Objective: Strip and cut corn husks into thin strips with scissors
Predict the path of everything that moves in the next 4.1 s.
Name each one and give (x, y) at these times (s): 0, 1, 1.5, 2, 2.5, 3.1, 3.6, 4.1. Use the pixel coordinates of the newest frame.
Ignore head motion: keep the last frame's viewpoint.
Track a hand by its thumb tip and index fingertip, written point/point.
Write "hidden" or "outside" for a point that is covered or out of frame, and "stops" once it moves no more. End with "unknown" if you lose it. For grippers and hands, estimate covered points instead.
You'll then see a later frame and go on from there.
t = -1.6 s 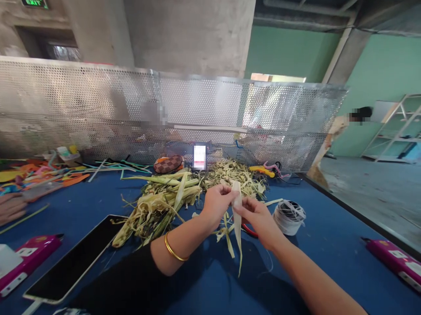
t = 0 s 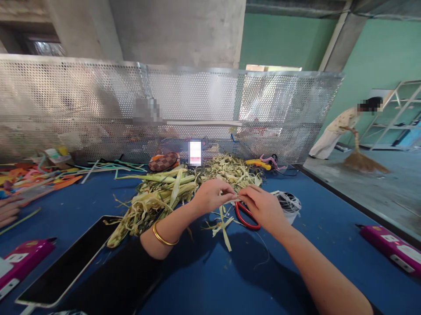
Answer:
pale corn husk strip: (236, 197) (216, 185) (209, 176) (214, 183) (218, 180) (235, 199) (228, 189) (227, 182)
red and yellow handled scissors: (245, 215) (245, 208) (244, 201) (239, 204) (243, 206) (247, 216) stops
left hand: (236, 197)/(236, 201) (214, 184)/(213, 191) (206, 177)/(208, 182) (216, 183)/(216, 189) (217, 179)/(216, 184) (235, 204)/(234, 194) (221, 174)/(215, 181) (238, 188)/(231, 191)
right hand: (242, 196)/(237, 199) (248, 210)/(247, 201) (237, 200)/(237, 196) (228, 204)/(232, 206) (245, 207)/(247, 200) (235, 204)/(236, 202) (244, 202)/(232, 190) (236, 199)/(230, 197)

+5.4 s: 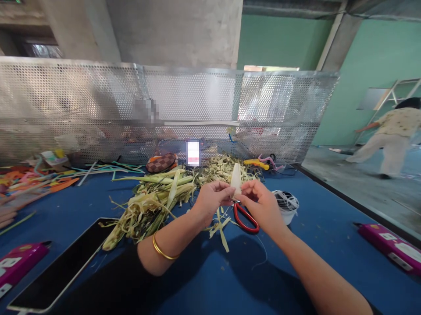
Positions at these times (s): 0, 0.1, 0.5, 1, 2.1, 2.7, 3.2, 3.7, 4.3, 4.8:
left hand: (238, 188)/(232, 192) (238, 189)/(232, 192) (243, 194)/(235, 194) (239, 192)/(236, 196) (239, 192)/(238, 195) (241, 196)/(239, 195) (236, 194)/(234, 194) (238, 193)/(239, 195) (243, 195)/(240, 195) (237, 194)/(236, 197)
right hand: (236, 196)/(240, 191) (237, 195)/(242, 188) (236, 198)/(240, 202) (238, 195)/(241, 187) (239, 195)/(242, 198) (242, 193)/(246, 193) (240, 194)/(237, 196) (242, 191)/(241, 196) stops

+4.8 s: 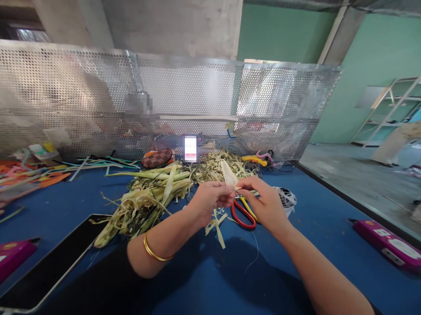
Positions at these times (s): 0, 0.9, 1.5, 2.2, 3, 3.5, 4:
pale corn husk strip: (230, 177) (231, 179) (237, 177) (236, 178) (238, 176) (236, 178) (233, 179)

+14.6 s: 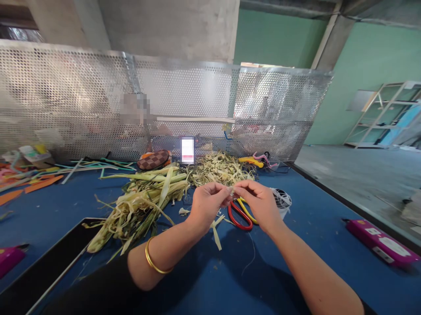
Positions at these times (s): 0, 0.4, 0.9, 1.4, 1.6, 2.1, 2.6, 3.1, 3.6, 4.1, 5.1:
pale corn husk strip: (231, 190) (231, 189) (230, 188) (228, 189) (229, 187) (231, 198) (225, 203) (222, 201) (220, 191) (212, 184) (207, 178)
red and yellow handled scissors: (239, 211) (239, 211) (239, 211) (239, 211) (239, 211) (239, 211) (239, 211) (239, 211) (235, 205) (241, 198) (234, 201)
left hand: (233, 188)/(230, 196) (232, 188)/(231, 191) (231, 187)/(231, 190) (236, 190)/(232, 193) (236, 190)/(234, 193) (240, 195)/(237, 204) (231, 211)/(230, 212) (227, 208)/(227, 212) (223, 191)/(221, 198) (214, 185)/(213, 187) (211, 179)/(209, 183)
right hand: (235, 188)/(233, 192) (235, 190)/(233, 193) (234, 190)/(231, 192) (231, 192)/(230, 193) (230, 191)/(231, 194) (234, 191)/(229, 191) (226, 199)/(226, 204) (223, 202)/(222, 205) (244, 214)/(241, 205) (239, 203)/(236, 191) (226, 209)/(223, 194)

